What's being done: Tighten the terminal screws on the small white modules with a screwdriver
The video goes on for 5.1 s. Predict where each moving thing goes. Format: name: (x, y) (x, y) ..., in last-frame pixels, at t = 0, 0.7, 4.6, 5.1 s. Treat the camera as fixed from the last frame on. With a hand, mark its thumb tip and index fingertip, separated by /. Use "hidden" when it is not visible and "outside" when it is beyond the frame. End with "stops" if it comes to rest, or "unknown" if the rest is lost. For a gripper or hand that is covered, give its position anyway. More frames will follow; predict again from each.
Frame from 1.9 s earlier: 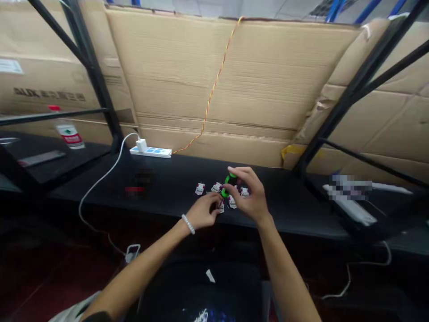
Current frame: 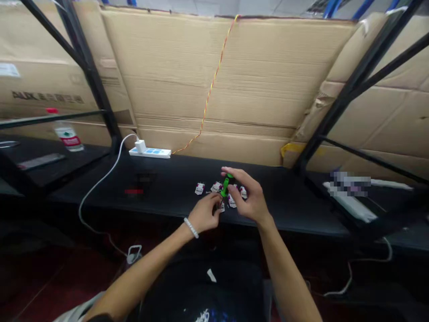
left hand: (218, 210)/(221, 211) (218, 208)/(218, 212) (220, 202)/(221, 206) (221, 202)/(221, 207)

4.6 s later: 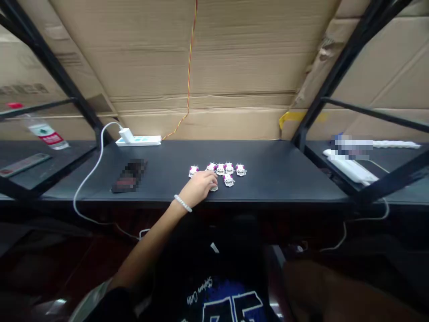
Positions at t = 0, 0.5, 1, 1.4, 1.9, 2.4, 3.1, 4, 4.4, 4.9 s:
green and black screwdriver: hidden hidden hidden (254, 167) (252, 166) (249, 165) (242, 166) (222, 165) stops
left hand: (215, 183)/(216, 187) (215, 183)/(216, 188) (215, 185)/(217, 191) (215, 186)/(218, 190) (217, 187)/(219, 191) (219, 189)/(221, 192) (220, 192)/(221, 193) stops

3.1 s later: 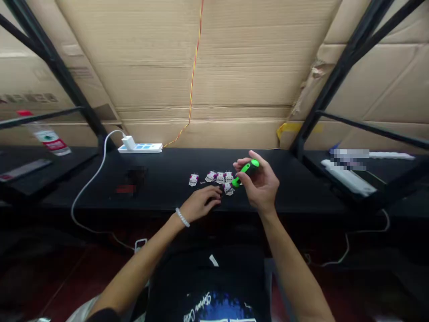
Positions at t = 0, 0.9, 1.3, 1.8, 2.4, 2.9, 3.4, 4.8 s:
green and black screwdriver: (241, 175) (222, 175) (222, 175) (224, 172) stops
right hand: (238, 173)/(248, 153) (217, 175)/(219, 156) (218, 172)/(217, 154) (223, 171)/(221, 148) (220, 175)/(219, 153) (222, 172)/(220, 153) (219, 172)/(220, 155) (217, 171)/(219, 155)

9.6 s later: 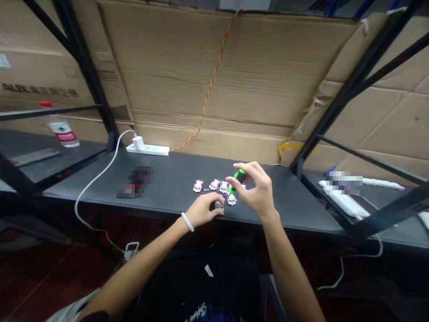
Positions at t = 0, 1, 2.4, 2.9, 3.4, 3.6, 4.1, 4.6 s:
green and black screwdriver: (235, 182) (234, 183) (271, 193) (269, 194) (268, 195) (269, 195) (272, 196) (278, 197)
small white and purple module: (219, 206) (219, 206) (184, 203) (185, 195) (186, 187) stops
small white and purple module: (198, 186) (198, 186) (198, 186) (199, 185) (196, 193) (194, 199) (220, 204) (220, 204)
left hand: (224, 212)/(224, 207) (224, 213)/(223, 207) (182, 208)/(191, 197) (191, 191)/(199, 183) (190, 197)/(198, 192) (191, 204)/(197, 198) (217, 205)/(219, 202) (205, 189)/(207, 191)
right hand: (231, 179)/(233, 167) (227, 179)/(232, 167) (273, 177)/(279, 186) (270, 179)/(275, 187) (269, 180)/(272, 188) (270, 180)/(274, 188) (274, 182)/(278, 188) (280, 182)/(283, 189)

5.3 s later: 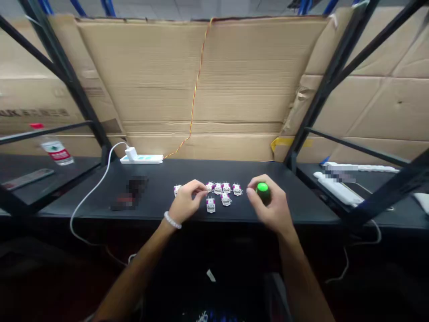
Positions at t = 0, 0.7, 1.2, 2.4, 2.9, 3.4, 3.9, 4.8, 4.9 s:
green and black screwdriver: (262, 191) (235, 210) (239, 215) (229, 211) (238, 206) (247, 204) (250, 203) (253, 191) (256, 190)
tiny metal screw: (206, 191) (218, 196) (216, 198) (213, 197) hidden hidden hidden hidden hidden
left hand: (206, 191)/(207, 194) (214, 197)/(218, 198) (212, 199)/(213, 200) (215, 199)/(212, 201) (212, 205)/(211, 206) (211, 206)/(211, 208) stops
right hand: (246, 188)/(248, 189) (224, 202)/(216, 199) (225, 204)/(217, 205) (222, 202)/(211, 201) (224, 199)/(224, 201) (232, 196)/(233, 198) (234, 196)/(235, 197) (248, 196)/(247, 182) (250, 193)/(249, 182)

